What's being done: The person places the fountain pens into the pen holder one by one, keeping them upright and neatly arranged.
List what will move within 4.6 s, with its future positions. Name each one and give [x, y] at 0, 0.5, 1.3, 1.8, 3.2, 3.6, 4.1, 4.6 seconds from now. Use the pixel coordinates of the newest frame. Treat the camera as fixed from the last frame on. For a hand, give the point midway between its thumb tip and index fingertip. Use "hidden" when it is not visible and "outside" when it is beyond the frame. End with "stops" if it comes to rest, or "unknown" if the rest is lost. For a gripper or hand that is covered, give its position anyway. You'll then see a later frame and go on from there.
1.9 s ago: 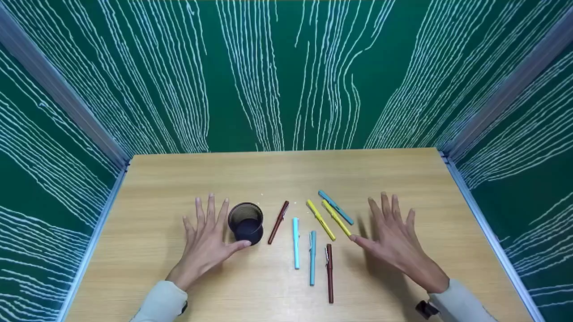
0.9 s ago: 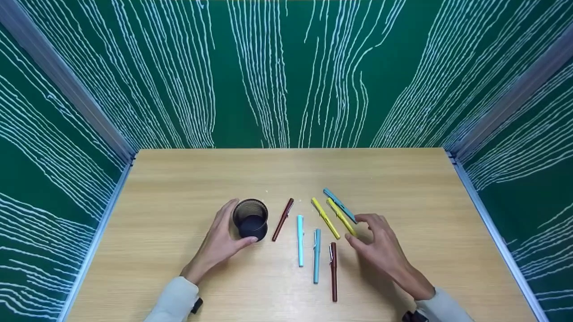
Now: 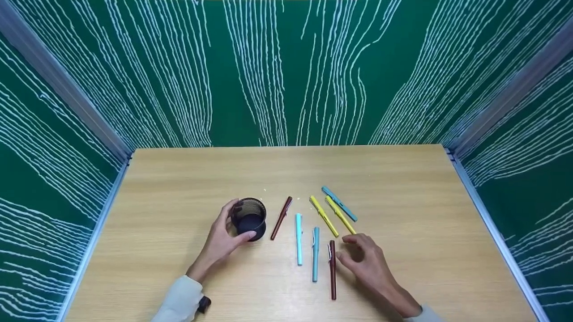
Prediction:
dark red fountain pen: [333, 269] [333, 269] [333, 270] [333, 270] [355, 244] [356, 234] [348, 231] [337, 220]
right hand: [351, 245] [345, 250] [340, 251] [340, 252] [359, 241] [361, 232] [356, 223] [349, 213]

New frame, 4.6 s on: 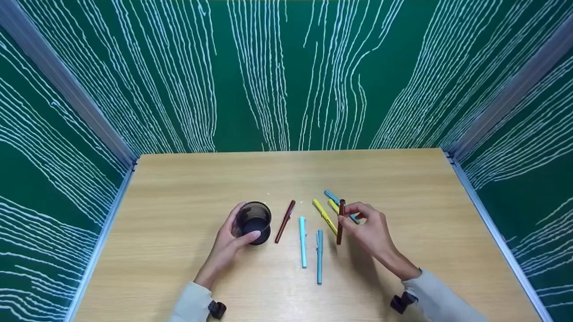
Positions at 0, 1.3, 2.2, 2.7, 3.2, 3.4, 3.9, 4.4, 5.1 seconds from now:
dark red fountain pen: [340, 222] [310, 203] [287, 199] [280, 201] [279, 211] [278, 212] [274, 214] [271, 216] [261, 217]
right hand: [352, 215] [322, 199] [300, 194] [294, 194] [294, 208] [292, 209] [288, 209] stops

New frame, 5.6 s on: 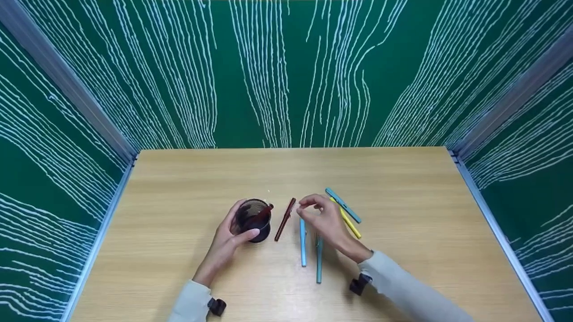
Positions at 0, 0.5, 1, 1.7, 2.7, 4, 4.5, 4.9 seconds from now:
blue fountain pen: [344, 205] [344, 205] [344, 205] [341, 196] [348, 199] [358, 198] [358, 198] [351, 196]
right hand: [310, 206] [336, 201] [346, 198] [342, 190] [350, 192] [368, 196] [372, 191] [369, 191]

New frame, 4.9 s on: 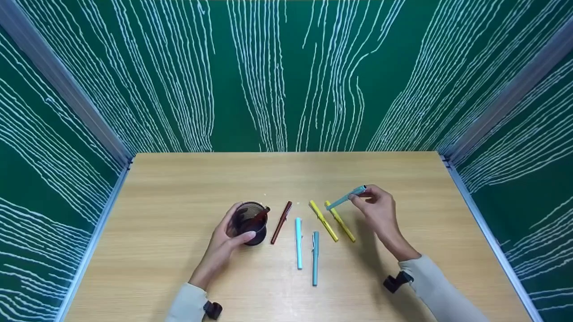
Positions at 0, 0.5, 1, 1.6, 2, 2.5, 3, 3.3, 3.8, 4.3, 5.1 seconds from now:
blue fountain pen: [346, 198] [333, 199] [318, 199] [298, 204] [286, 208] [277, 213] [272, 214] [267, 218] [258, 223] stops
right hand: [364, 194] [353, 194] [337, 196] [317, 200] [304, 203] [295, 208] [290, 210] [286, 210] [291, 211] [310, 211] [338, 212]

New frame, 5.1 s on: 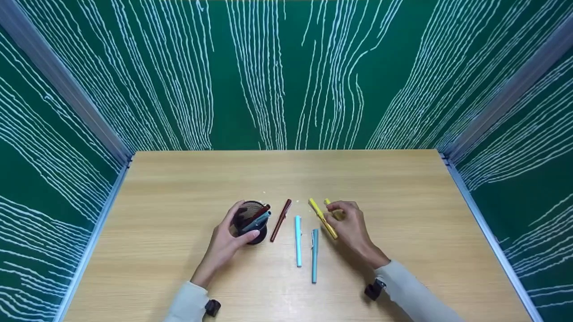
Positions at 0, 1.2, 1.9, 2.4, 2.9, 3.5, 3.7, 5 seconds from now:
yellow fountain pen: [337, 215] [339, 214] [339, 214] [345, 211] [346, 208] [341, 207] [341, 209] [308, 208]
right hand: [337, 210] [345, 210] [344, 210] [350, 207] [354, 204] [349, 202] [348, 201] [322, 204]

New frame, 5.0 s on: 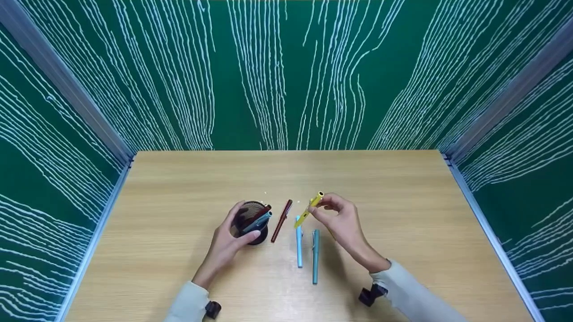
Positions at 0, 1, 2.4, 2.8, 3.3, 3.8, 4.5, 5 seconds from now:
yellow fountain pen: [309, 209] [291, 201] [281, 199] [275, 202] [272, 204] [257, 216] stops
right hand: [323, 205] [309, 196] [297, 196] [291, 198] [290, 196] [289, 194] [313, 201] [324, 208]

